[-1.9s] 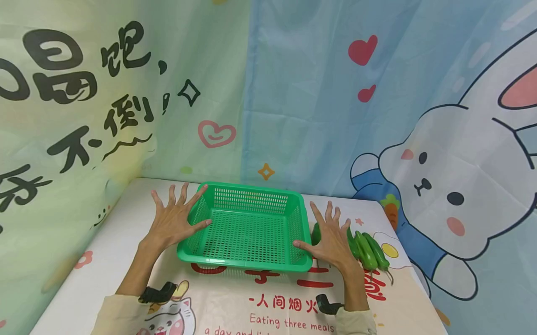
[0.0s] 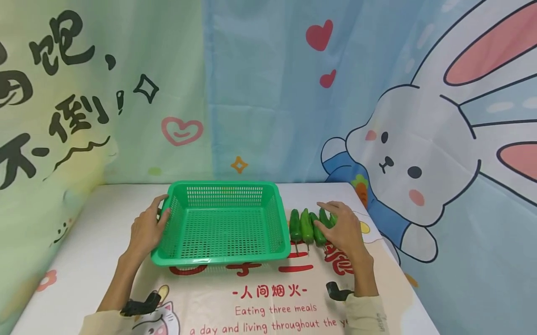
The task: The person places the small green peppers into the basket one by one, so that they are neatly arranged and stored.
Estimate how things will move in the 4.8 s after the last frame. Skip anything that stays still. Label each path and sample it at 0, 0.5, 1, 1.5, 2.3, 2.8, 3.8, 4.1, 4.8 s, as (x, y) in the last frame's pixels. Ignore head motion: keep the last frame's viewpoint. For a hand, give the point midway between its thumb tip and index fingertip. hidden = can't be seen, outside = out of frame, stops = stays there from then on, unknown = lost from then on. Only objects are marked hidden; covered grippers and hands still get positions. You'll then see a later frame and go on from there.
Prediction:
right hand: (322, 212) (335, 212) (343, 215) (349, 216) (351, 223) stops

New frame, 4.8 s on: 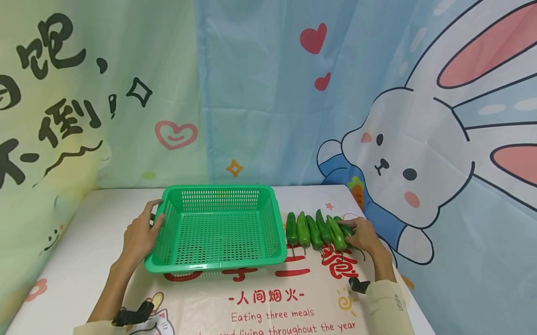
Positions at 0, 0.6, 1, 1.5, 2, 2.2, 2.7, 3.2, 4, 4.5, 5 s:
small dark green pepper: (346, 228) (346, 226) (347, 223) (346, 221) (344, 221) (343, 220) (338, 220) (331, 218) (313, 208) (296, 203) (279, 204)
right hand: (347, 229) (347, 228) (346, 225) (345, 224) (344, 223) (343, 222) (339, 222) (332, 219) (315, 210) (299, 205) (283, 204)

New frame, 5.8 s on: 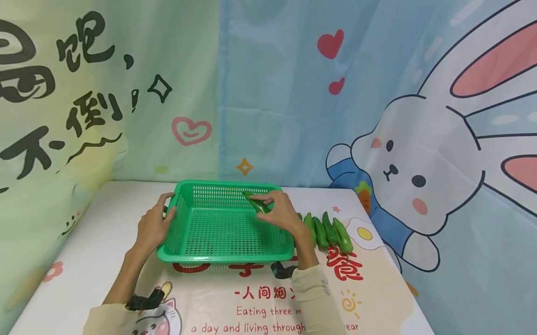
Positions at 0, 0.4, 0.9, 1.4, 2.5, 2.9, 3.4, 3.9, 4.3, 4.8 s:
small dark green pepper: (258, 204) (242, 206) (229, 209) (215, 209) (196, 218) (192, 227) (197, 229) stops
right hand: (262, 205) (246, 207) (233, 208) (220, 209) (204, 213) (200, 215) (220, 205) (238, 201) (251, 197) (271, 195)

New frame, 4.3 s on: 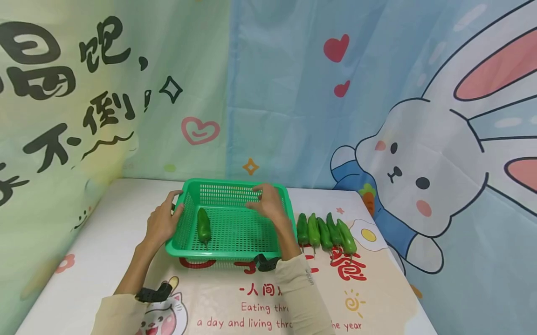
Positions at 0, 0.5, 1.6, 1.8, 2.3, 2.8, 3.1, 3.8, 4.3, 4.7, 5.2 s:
right hand: (257, 196) (276, 194) (317, 206) (327, 211) (341, 220) (346, 230) stops

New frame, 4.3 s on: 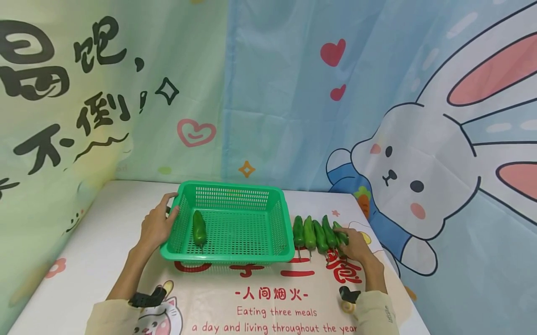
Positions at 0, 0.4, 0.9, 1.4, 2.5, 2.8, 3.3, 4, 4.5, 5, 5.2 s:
small light green pepper: (341, 234) (341, 234) (343, 233) (346, 230) (333, 221) (328, 220) (318, 216) (300, 212) (286, 212) (268, 214) (260, 215)
right hand: (341, 236) (341, 236) (343, 236) (345, 233) (330, 225) (325, 224) (317, 219) (299, 214) (287, 214) (268, 215) (261, 217)

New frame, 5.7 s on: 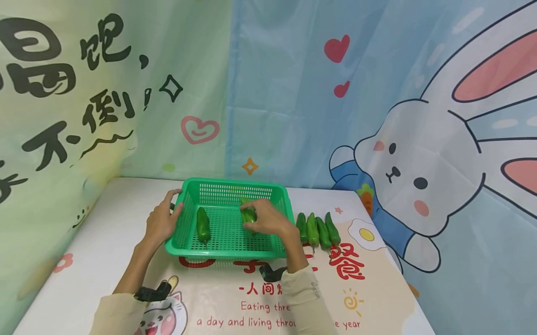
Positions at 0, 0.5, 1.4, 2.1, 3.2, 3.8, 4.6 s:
small light green pepper: (248, 213) (234, 215) (220, 220) (206, 226) stops
right hand: (249, 217) (234, 217) (223, 220) (211, 225) (223, 218) (235, 214) (256, 206)

